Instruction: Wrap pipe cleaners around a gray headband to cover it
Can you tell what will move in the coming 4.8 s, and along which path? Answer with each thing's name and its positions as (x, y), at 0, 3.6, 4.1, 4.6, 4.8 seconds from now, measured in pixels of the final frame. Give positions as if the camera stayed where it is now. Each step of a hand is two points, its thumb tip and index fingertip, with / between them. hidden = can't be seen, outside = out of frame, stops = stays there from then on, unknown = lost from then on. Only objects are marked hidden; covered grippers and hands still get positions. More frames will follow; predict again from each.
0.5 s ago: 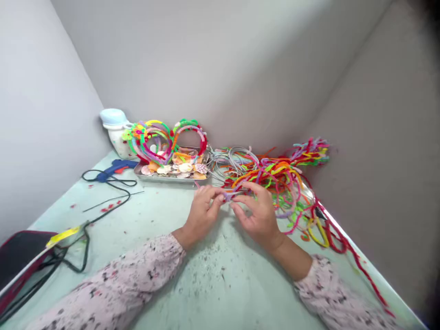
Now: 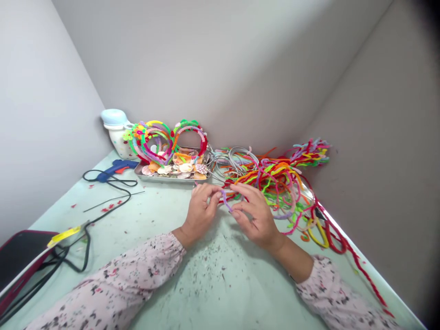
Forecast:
purple pipe cleaner: (227, 204) (221, 213) (231, 205) (226, 201) (223, 206)
gray headband: (229, 191) (218, 198) (227, 191) stops
left hand: (221, 193)/(224, 194) (159, 225)/(166, 211) (225, 203)/(229, 205) (218, 193)/(223, 194) (217, 192)/(221, 193)
right hand: (235, 212)/(231, 211) (233, 213)/(225, 206) (236, 205)/(236, 196) (228, 212)/(225, 199) (232, 215)/(225, 208)

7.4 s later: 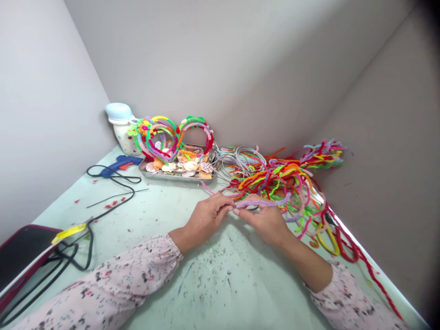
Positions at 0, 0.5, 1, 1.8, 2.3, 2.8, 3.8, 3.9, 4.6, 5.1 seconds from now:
purple pipe cleaner: (261, 204) (257, 199) (253, 194) (248, 185) (245, 185) (233, 203) (231, 208) stops
gray headband: (233, 194) (232, 194) (229, 192) (227, 191) stops

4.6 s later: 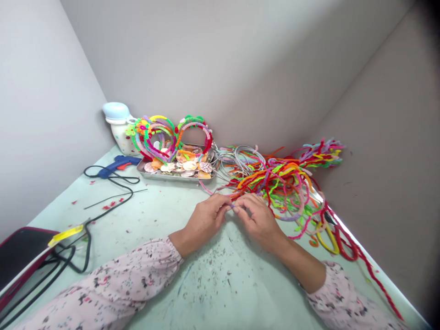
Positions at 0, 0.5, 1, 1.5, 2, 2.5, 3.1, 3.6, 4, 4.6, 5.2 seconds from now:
purple pipe cleaner: (232, 207) (233, 208) (234, 203) (232, 199) (239, 204) (247, 191) (258, 201) (259, 207) (250, 209) (252, 221) (257, 207)
gray headband: (224, 190) (225, 189) (229, 189) (233, 187) (234, 188) (234, 180) (242, 193) (242, 194) (235, 188) (236, 188) (232, 188)
left hand: (228, 208)/(234, 206) (228, 207)/(234, 205) (229, 201)/(233, 200) (222, 192)/(223, 192) (221, 194)/(226, 191) (222, 191)/(221, 191) (231, 201)/(234, 206) (231, 201)/(234, 204) (227, 200)/(232, 203) (230, 204)/(234, 205) (230, 206)/(233, 209)
right hand: (235, 207)/(233, 210) (237, 205)/(235, 212) (244, 204)/(241, 196) (235, 212)/(233, 197) (257, 207)/(248, 194) (249, 197)/(245, 191) (239, 205)/(238, 204) (240, 208)/(239, 208) (238, 209)/(238, 203) (238, 208)/(235, 207) (239, 210)/(235, 208)

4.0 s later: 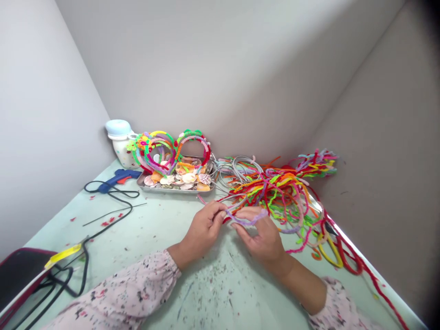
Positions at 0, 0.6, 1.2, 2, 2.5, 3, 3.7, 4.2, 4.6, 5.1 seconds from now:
purple pipe cleaner: (249, 223) (252, 236) (256, 220) (247, 198) (241, 203) (240, 204) (239, 205) stops
left hand: (226, 213)/(231, 216) (229, 218)/(233, 218) (229, 219)/(232, 223) (229, 221)/(232, 221) (229, 222)/(233, 223) (230, 222)/(232, 224) (229, 222)/(232, 223) (229, 221)/(232, 222) (230, 219)/(232, 220) (229, 217)/(231, 217)

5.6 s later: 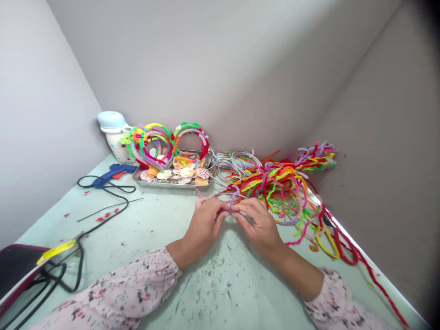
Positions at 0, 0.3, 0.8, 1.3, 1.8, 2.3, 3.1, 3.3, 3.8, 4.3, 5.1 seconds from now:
purple pipe cleaner: (232, 199) (231, 200) (230, 199) (232, 199) (233, 199) (232, 200) (230, 202) (232, 204) (227, 213) (234, 227) (237, 227)
gray headband: (223, 193) (223, 194) (222, 194) (222, 193) (222, 194) (222, 193) (224, 195) (225, 195) (227, 196) (229, 194) (232, 201)
left hand: (227, 212)/(229, 213) (226, 212)/(229, 214) (226, 212)/(229, 214) (226, 213)/(230, 215) (226, 214)/(230, 216) (226, 214)/(230, 215) (221, 206)/(227, 205) (222, 207)/(228, 206) (218, 204)/(223, 203) (222, 207)/(228, 210) (229, 215)/(236, 212)
right hand: (235, 214)/(231, 209) (234, 214)/(230, 209) (234, 213)/(231, 209) (234, 214)/(230, 214) (234, 214)/(231, 217) (236, 213)/(232, 217) (233, 218)/(228, 205) (230, 223)/(225, 209) (236, 218)/(227, 216) (248, 216)/(238, 216) (237, 216)/(235, 214)

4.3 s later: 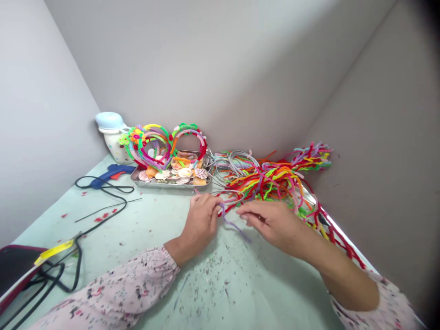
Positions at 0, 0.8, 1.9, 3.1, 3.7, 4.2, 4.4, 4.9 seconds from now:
purple pipe cleaner: (232, 225) (234, 226) (260, 224) (253, 208) (251, 203) (248, 202) (245, 198) (242, 194)
left hand: (219, 206)/(226, 209) (226, 214)/(233, 211) (225, 213)/(231, 213) (224, 213)/(231, 214) (226, 216)/(233, 216) (228, 216)/(232, 214) (226, 212)/(229, 210) (226, 210)/(228, 208)
right hand: (245, 214)/(235, 215) (234, 215)/(232, 213) stops

